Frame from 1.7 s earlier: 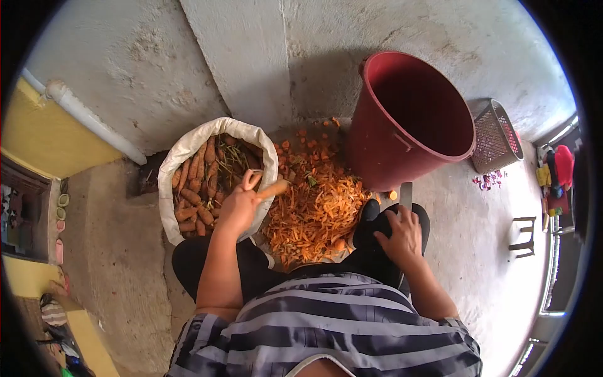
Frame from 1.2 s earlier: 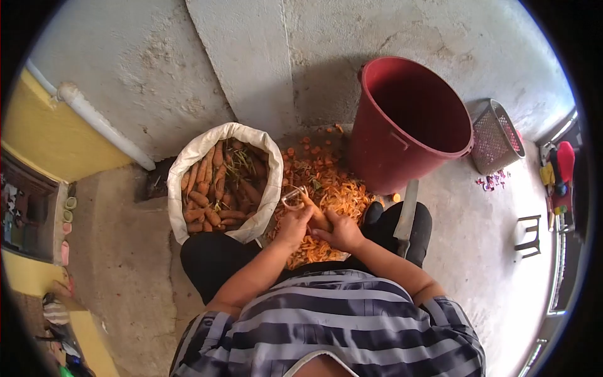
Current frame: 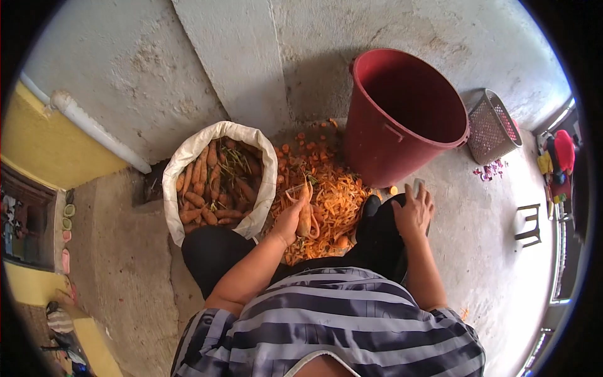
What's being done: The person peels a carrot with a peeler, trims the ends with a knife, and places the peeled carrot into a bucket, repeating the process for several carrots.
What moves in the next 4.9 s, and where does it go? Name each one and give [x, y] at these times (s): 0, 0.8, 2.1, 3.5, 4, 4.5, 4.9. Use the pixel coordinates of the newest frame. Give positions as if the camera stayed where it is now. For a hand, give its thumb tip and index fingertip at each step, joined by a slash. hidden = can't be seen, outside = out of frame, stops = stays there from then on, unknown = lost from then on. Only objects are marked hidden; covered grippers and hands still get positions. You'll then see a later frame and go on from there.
slender tapered carrot: [304, 216] [302, 196] [311, 203] [308, 202] [311, 205] [309, 219] [307, 204]
peach Y-shaped peeler: [301, 198] [333, 185] [351, 156] [372, 158] [359, 168] [321, 196] [335, 183]
large knife with black handle: [417, 203] [398, 198] stops
right hand: [402, 201]/[407, 191] [351, 184]/[352, 177] [361, 140]/[363, 141] [385, 141]/[386, 146] [366, 149]/[370, 154] [326, 169]/[329, 174] [348, 157]/[352, 164]

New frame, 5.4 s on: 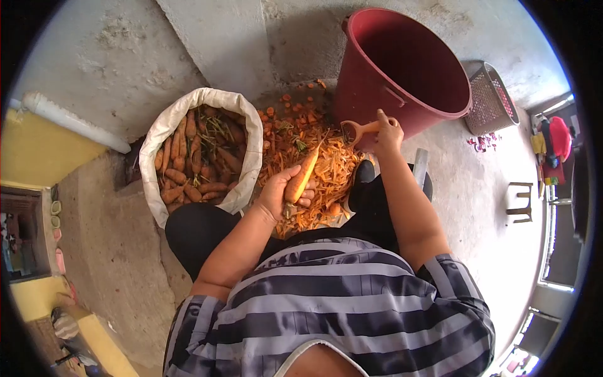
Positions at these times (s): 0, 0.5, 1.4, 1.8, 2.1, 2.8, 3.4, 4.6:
slender tapered carrot: [302, 176] [304, 188] [306, 181] [308, 184] [310, 179] [308, 193] [308, 191] [310, 188]
peach Y-shaped peeler: [363, 129] [326, 155] [346, 146] [359, 131] [322, 185] [320, 173] [321, 171] [329, 157]
left hand: [296, 164]/[311, 169] [301, 174]/[314, 177] [303, 168]/[318, 171] [306, 169]/[318, 175] [305, 167]/[319, 172] [309, 170]/[322, 172] stops
right hand: [378, 111]/[379, 121] [336, 125]/[338, 132] [363, 115]/[365, 125] [370, 111]/[373, 117] [325, 145]/[330, 151] [323, 133]/[327, 142] [323, 135]/[327, 139] [334, 124]/[338, 130]

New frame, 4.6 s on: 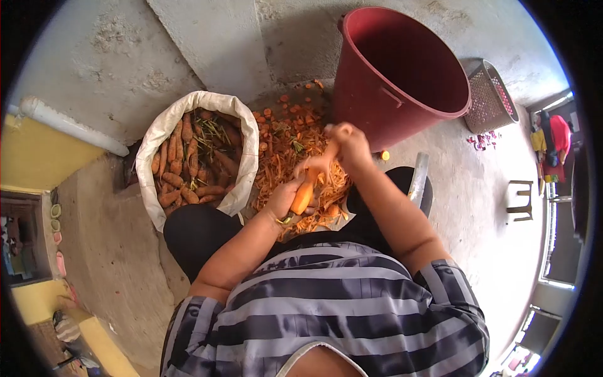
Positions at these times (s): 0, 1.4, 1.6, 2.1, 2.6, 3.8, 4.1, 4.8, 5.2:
slender tapered carrot: [304, 192] [308, 183] [306, 183] [298, 180] [307, 172] [297, 193] [317, 176] [308, 175] [301, 186]
peach Y-shaped peeler: [324, 160] [297, 173] [294, 174] [285, 174] [290, 162] [290, 190] [290, 198] [285, 169] [280, 179]
large knife with black handle: [416, 190] [410, 201] [392, 196] [341, 199] [338, 182] [292, 175] [336, 163] [329, 168] [327, 169]
left hand: [303, 173]/[320, 175] [315, 192]/[311, 182] [312, 193]/[305, 181] [303, 185]/[298, 177] [313, 180]/[305, 171] [292, 164]/[307, 171] [295, 177]/[304, 178] [301, 181]/[304, 177] [294, 189]/[296, 188]
right hand: [328, 127]/[332, 133] [400, 222]/[421, 211] [392, 223]/[407, 204] [364, 222]/[361, 210] [353, 199]/[353, 191] [309, 209]/[320, 189] [341, 169]/[328, 175] [332, 161]/[330, 183] [320, 180]/[317, 176]

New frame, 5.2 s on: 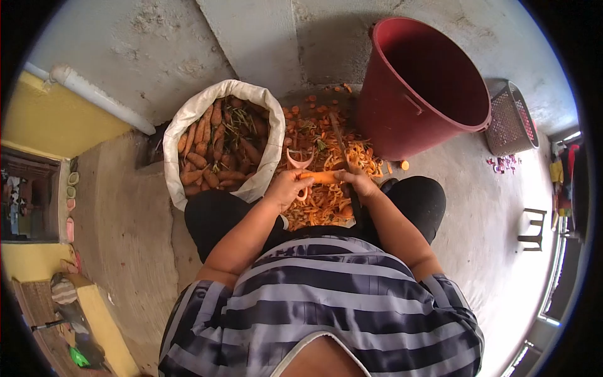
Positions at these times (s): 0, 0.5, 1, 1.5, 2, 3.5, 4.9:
slender tapered carrot: [319, 177] [409, 59] hidden hidden hidden hidden hidden
thick carrot: hidden hidden hidden [241, 136] [297, 154] [303, 177] [310, 182]
peach Y-shaped peeler: [300, 168] [241, 146] [239, 142] [220, 140] [297, 134] [336, 167] [322, 158]
large knife with black handle: [346, 166] [429, 112] [430, 196] [431, 202] stops
left hand: [312, 179]/[314, 178] [259, 151]/[258, 155] [255, 147]/[246, 152] [251, 139]/[242, 143] [287, 156]/[300, 145] [299, 160]/[314, 164] [304, 165]/[321, 168]
right hand: [337, 173]/[335, 170] [427, 85]/[415, 86] [414, 209]/[440, 192] [381, 170]/[392, 152] [310, 152]/[291, 171] [362, 162]/[364, 151] [330, 128]/[333, 120]

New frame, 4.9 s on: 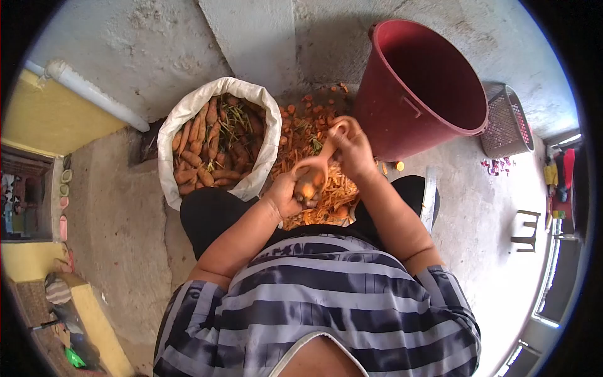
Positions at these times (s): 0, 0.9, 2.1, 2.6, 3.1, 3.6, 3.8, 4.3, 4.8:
thick carrot: [309, 184] [306, 178] [308, 184] [307, 179] [309, 180] [321, 189] [313, 182] stops
peach Y-shaped peeler: [321, 160] [356, 138] [342, 160] [356, 144] [366, 139] [361, 139] [351, 151] [367, 137] [369, 133]
left hand: [303, 166]/[320, 170] [302, 165]/[317, 169] [307, 165]/[319, 170] [305, 164]/[319, 169] [307, 164]/[321, 170] [316, 171]/[330, 177] [309, 161]/[325, 166] stops
right hand: [330, 130]/[333, 122] [369, 116]/[375, 117] [351, 126]/[357, 127] [368, 114]/[374, 118] [378, 113]/[384, 116] [369, 110]/[375, 112] [364, 115]/[368, 120] [382, 108]/[384, 114] [380, 107]/[385, 112]

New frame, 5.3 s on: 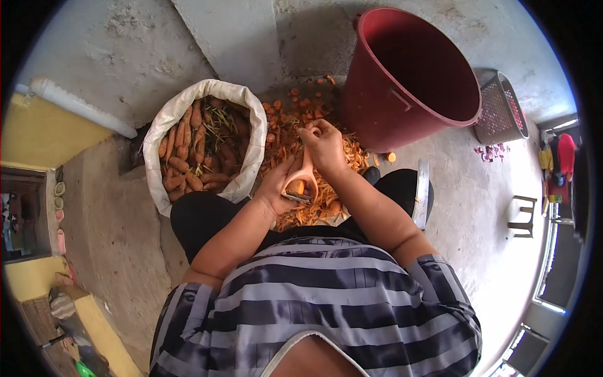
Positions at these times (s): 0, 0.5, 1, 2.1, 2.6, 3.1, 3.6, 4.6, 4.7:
thick carrot: [298, 181] [293, 180] [300, 192] [301, 193] [310, 199] [308, 201] [296, 186] [312, 177] [315, 182]
peach Y-shaped peeler: [305, 172] [341, 145] [351, 138] [352, 145] [357, 144] [325, 169] [323, 169] [295, 162] [301, 166]
large knife with black handle: [420, 203] [420, 203] [420, 203] [420, 203] [420, 203] [420, 203] [420, 203] [389, 182] [354, 175]
left hand: [291, 155]/[306, 159] [287, 161]/[302, 165] [297, 174]/[312, 178] [298, 174]/[314, 175] [308, 180]/[325, 180] [304, 181]/[320, 185] [289, 164]/[311, 166] [316, 188]/[312, 169] [317, 192]/[314, 173]
right hand: [300, 130]/[306, 133] [354, 109]/[359, 115] [366, 107]/[369, 113] [368, 109]/[372, 115] [369, 116]/[374, 120] [326, 125]/[334, 132] [326, 175]/[326, 166] [384, 208]/[392, 198] [350, 197]/[359, 196]

